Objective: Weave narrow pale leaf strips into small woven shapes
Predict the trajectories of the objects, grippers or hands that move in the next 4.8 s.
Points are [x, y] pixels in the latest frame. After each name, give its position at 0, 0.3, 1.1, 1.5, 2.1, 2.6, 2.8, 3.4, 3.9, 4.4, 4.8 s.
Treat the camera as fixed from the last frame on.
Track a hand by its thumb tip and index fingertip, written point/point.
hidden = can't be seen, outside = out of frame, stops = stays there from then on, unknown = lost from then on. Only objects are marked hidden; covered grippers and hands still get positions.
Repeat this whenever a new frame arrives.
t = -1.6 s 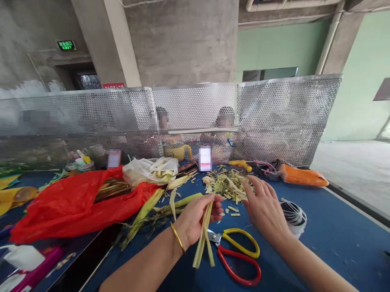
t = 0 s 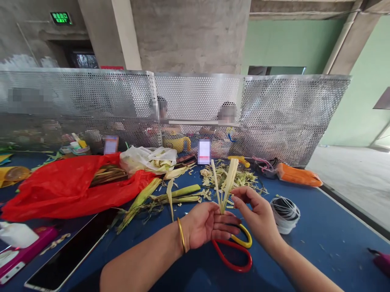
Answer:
split pale leaf strip: [224, 190] [224, 190] [225, 190] [222, 190] [226, 190] [233, 189] [230, 190] [226, 203] [220, 205] [212, 202] [219, 207]
left hand: [221, 210]/[234, 218] [226, 218]/[236, 217] [232, 215]/[238, 221] [231, 212]/[239, 218] [233, 220]/[235, 223] [230, 225]/[237, 218] [223, 213]/[229, 212] [235, 222]/[238, 218] [225, 211]/[230, 210] [217, 197]/[223, 197] [228, 206]/[233, 211]
right hand: [233, 196]/[231, 195] [231, 199]/[227, 192] [230, 199]/[233, 203] [231, 196]/[234, 203] [227, 209]/[222, 198] [229, 201]/[231, 211] [228, 206]/[225, 212] [227, 206]/[225, 190] [231, 203]/[228, 207] [232, 221]/[229, 227] [238, 202]/[239, 210]

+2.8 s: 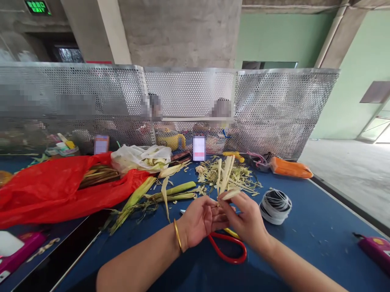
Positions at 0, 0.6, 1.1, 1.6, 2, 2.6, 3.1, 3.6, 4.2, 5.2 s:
split pale leaf strip: [224, 185] [220, 198] [215, 200] [207, 198] [214, 202] [225, 210] [215, 205] [203, 197] [215, 204] [208, 195]
left hand: [218, 208]/[223, 207] [229, 216]/[232, 212] [219, 207]/[224, 204] [212, 192]/[218, 193] [222, 201]/[227, 206] [236, 217]/[239, 229] [218, 204]/[227, 211] [207, 193]/[214, 191] [220, 200]/[227, 202] [207, 191]/[213, 191]
right hand: [222, 201]/[219, 207] [221, 201]/[219, 186] [225, 198]/[223, 202] [227, 215]/[224, 221] [232, 197]/[233, 205] [223, 198]/[226, 207] [225, 207]/[225, 212] [216, 223]/[215, 229] [224, 206]/[218, 210] [222, 196]/[221, 200]

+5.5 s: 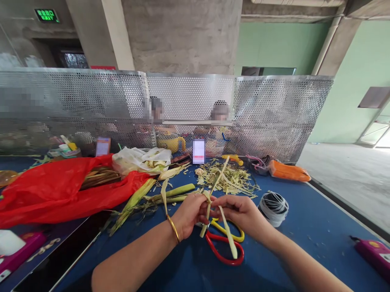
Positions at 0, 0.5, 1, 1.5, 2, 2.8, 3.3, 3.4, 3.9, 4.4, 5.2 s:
split pale leaf strip: [211, 203] [220, 210] [221, 209] [222, 206] [213, 205] [217, 204] [217, 203] [217, 204] [219, 213] [226, 218] [222, 212]
left hand: [212, 198]/[215, 201] [225, 209]/[227, 222] [226, 210]/[226, 213] [230, 215]/[228, 219] [217, 199]/[207, 197] [222, 203]/[212, 200] [220, 202]/[212, 200] [220, 203]/[212, 200] [229, 218]/[228, 222] [232, 226]/[232, 231] [232, 217]/[227, 224]
right hand: [219, 208]/[212, 208] [225, 199]/[223, 205] [225, 201]/[226, 212] [227, 199]/[229, 211] [228, 200]/[228, 198] [237, 183]/[236, 201] [224, 200]/[236, 215] [222, 201]/[234, 218] [220, 206]/[224, 210] [222, 203]/[228, 208] [229, 187]/[230, 194]

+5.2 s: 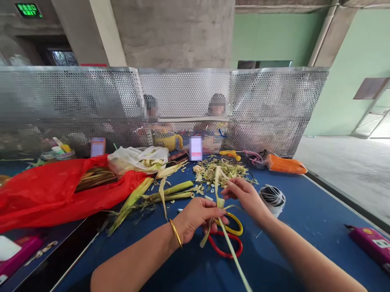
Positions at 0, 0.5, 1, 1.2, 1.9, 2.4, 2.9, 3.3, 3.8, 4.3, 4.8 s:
split pale leaf strip: [219, 207] [213, 202] [209, 198] [210, 196] [210, 200] [209, 199] [206, 198] [208, 197] [214, 203] stops
left hand: [229, 211]/[225, 219] [222, 202]/[218, 209] [220, 200]/[216, 203] [221, 200]/[219, 201] [217, 194]/[217, 197] [214, 192]/[217, 195] [215, 194]/[213, 193] [212, 193]/[214, 196] [221, 202]/[222, 207] [220, 201]/[221, 209] [219, 196]/[220, 206]
right hand: [226, 182]/[227, 189] [224, 194]/[224, 202] [210, 215]/[208, 219] [214, 212]/[212, 220] [205, 245]/[208, 249] [207, 233]/[197, 221] [220, 201]/[221, 208] [225, 197]/[226, 204] [217, 193]/[221, 205] [219, 191]/[224, 203] [221, 187]/[226, 202]

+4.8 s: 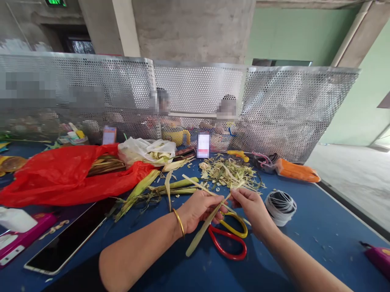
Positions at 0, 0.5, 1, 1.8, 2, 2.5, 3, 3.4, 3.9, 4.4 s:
split pale leaf strip: [222, 204] [223, 208] [217, 198] [213, 196] [214, 196] [217, 195] [222, 208] [217, 195] stops
left hand: [227, 197]/[227, 207] [239, 228]/[236, 236] [224, 189]/[226, 197] [224, 192]/[221, 195] [222, 193]/[221, 192] [221, 196]/[224, 193] [228, 209]/[229, 214] [222, 194]/[222, 189] [220, 195]/[219, 189] [221, 192]/[219, 191]
right hand: [230, 187]/[233, 203] [219, 205]/[223, 211] [234, 189]/[232, 192] [225, 201]/[226, 210] [224, 201]/[225, 209] [226, 198]/[224, 195] [224, 199]/[221, 194] [219, 213]/[212, 208] [219, 219]/[219, 224] [224, 198]/[226, 207]

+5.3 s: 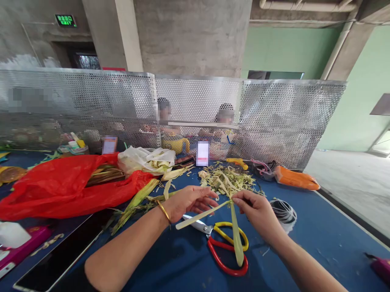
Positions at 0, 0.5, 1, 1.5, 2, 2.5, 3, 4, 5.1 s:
split pale leaf strip: [231, 203] [226, 207] [223, 212] [224, 217] [227, 234] [218, 208] [215, 204] [226, 207] [216, 207]
left hand: [214, 189]/[219, 199] [223, 205]/[224, 198] [226, 204]/[228, 203] [229, 207]/[225, 213] [236, 221]/[235, 240] [219, 205]/[224, 203] [220, 204]/[222, 198] [229, 208]/[227, 201] [216, 197]/[213, 194]
right hand: [233, 197]/[232, 204] [225, 206]/[230, 208] [222, 213]/[229, 209] [221, 216]/[225, 213] [229, 200]/[232, 208] [226, 211]/[226, 214] [218, 220]/[212, 217] [226, 199]/[229, 207] [222, 214]/[217, 211]

